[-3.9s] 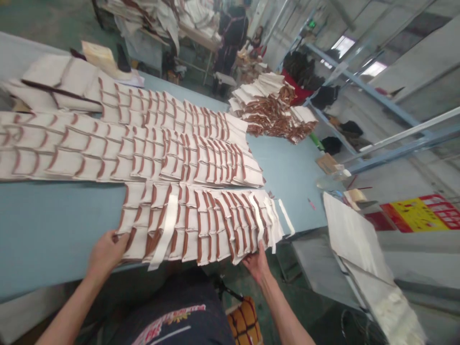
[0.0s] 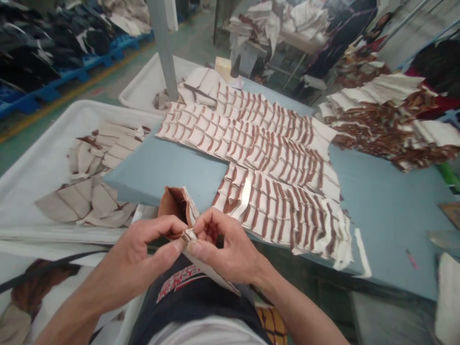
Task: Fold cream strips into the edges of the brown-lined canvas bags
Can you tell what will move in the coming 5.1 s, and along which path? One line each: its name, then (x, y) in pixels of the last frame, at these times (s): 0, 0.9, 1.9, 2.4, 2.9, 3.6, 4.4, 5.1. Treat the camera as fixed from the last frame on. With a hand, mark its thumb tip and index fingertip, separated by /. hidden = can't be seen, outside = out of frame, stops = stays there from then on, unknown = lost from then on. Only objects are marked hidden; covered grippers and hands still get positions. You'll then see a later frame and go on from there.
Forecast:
brown-lined canvas bag: (193, 235) (191, 252) (199, 259) (181, 227) (177, 228) (173, 239) (205, 244) (213, 222)
left hand: (186, 240)/(190, 254) (191, 239)/(196, 254) (199, 240)/(197, 253) (191, 232)/(194, 243) (182, 236)/(187, 249) (181, 233)/(177, 253) (199, 231)/(195, 247) (214, 216)/(208, 231)
right hand: (178, 250)/(196, 240) (185, 242)/(202, 236) (198, 238)/(208, 239) (194, 239)/(197, 232) (192, 253)/(195, 249) (184, 256)/(191, 251) (212, 238)/(213, 235) (244, 193)/(243, 197)

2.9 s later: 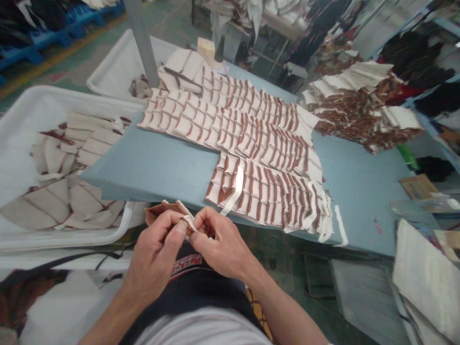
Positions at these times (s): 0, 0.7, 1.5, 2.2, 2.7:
brown-lined canvas bag: (175, 217) (172, 227) (204, 230) (209, 210) (187, 210)
left hand: (182, 222)/(187, 235) (180, 221)/(177, 240) (197, 219)/(194, 235) (209, 204)/(205, 219) (214, 210)/(213, 214)
right hand: (193, 239)/(195, 234) (185, 243)/(191, 237) (210, 225)/(211, 222) (236, 181)/(235, 185) (234, 205)/(232, 207)

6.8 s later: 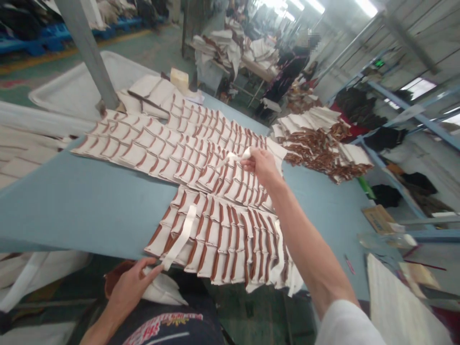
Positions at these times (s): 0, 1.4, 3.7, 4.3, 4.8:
brown-lined canvas bag: hidden outside hidden (68, 271) (93, 292)
creased cream strip: (239, 156) (109, 278) hidden (112, 215) (112, 215)
cream strip: hidden hidden (250, 194) (225, 210) (95, 228)

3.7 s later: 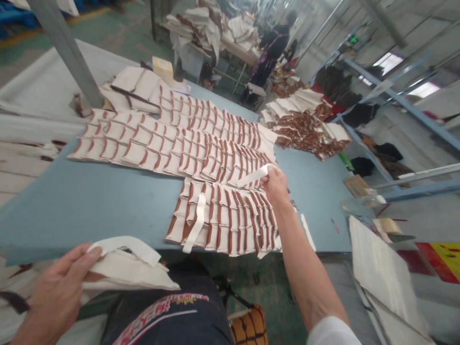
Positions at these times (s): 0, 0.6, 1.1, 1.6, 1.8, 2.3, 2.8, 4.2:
brown-lined canvas bag: hidden (106, 264) (142, 273) (147, 312) (145, 323) outside outside outside
cream strip: (254, 176) (238, 191) (160, 208) (150, 281) (152, 287) (160, 323) (203, 310) outside
right hand: (267, 160)/(265, 167) (244, 175)/(245, 184) (155, 191)/(168, 203) (177, 272)/(185, 271) (193, 290)/(199, 284) (206, 296)/(200, 280) (202, 300)/(196, 308) outside

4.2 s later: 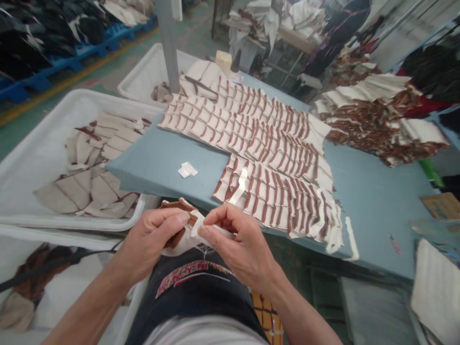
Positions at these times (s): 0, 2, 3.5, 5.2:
brown-lined canvas bag: (181, 232) (188, 233) (192, 229) (183, 238)
cream strip: (201, 227) (203, 228) (196, 279) (206, 289)
left hand: (190, 216)/(171, 243) (193, 226)/(196, 233) (197, 244)/(199, 257) (197, 265)/(192, 273)
right hand: (198, 228)/(205, 233) (200, 222)/(205, 225) (174, 257)/(193, 239) (194, 262)/(219, 265)

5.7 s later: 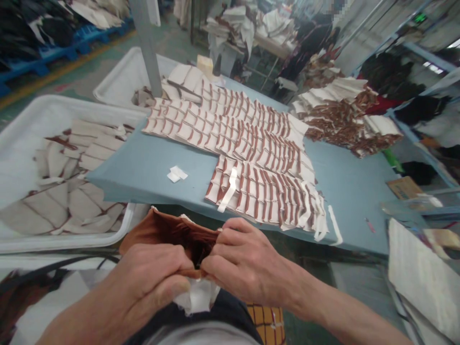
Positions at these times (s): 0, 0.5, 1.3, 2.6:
brown-lined canvas bag: (176, 247) (174, 273) (215, 270) (180, 229)
cream strip: (198, 295) (188, 298) (177, 301) (193, 226)
left hand: (190, 272)/(184, 289) (219, 315)/(204, 336) outside (193, 230)/(194, 245)
right hand: (199, 263)/(213, 274) (209, 320)/(226, 333) (213, 218)/(214, 218) (196, 237)/(203, 231)

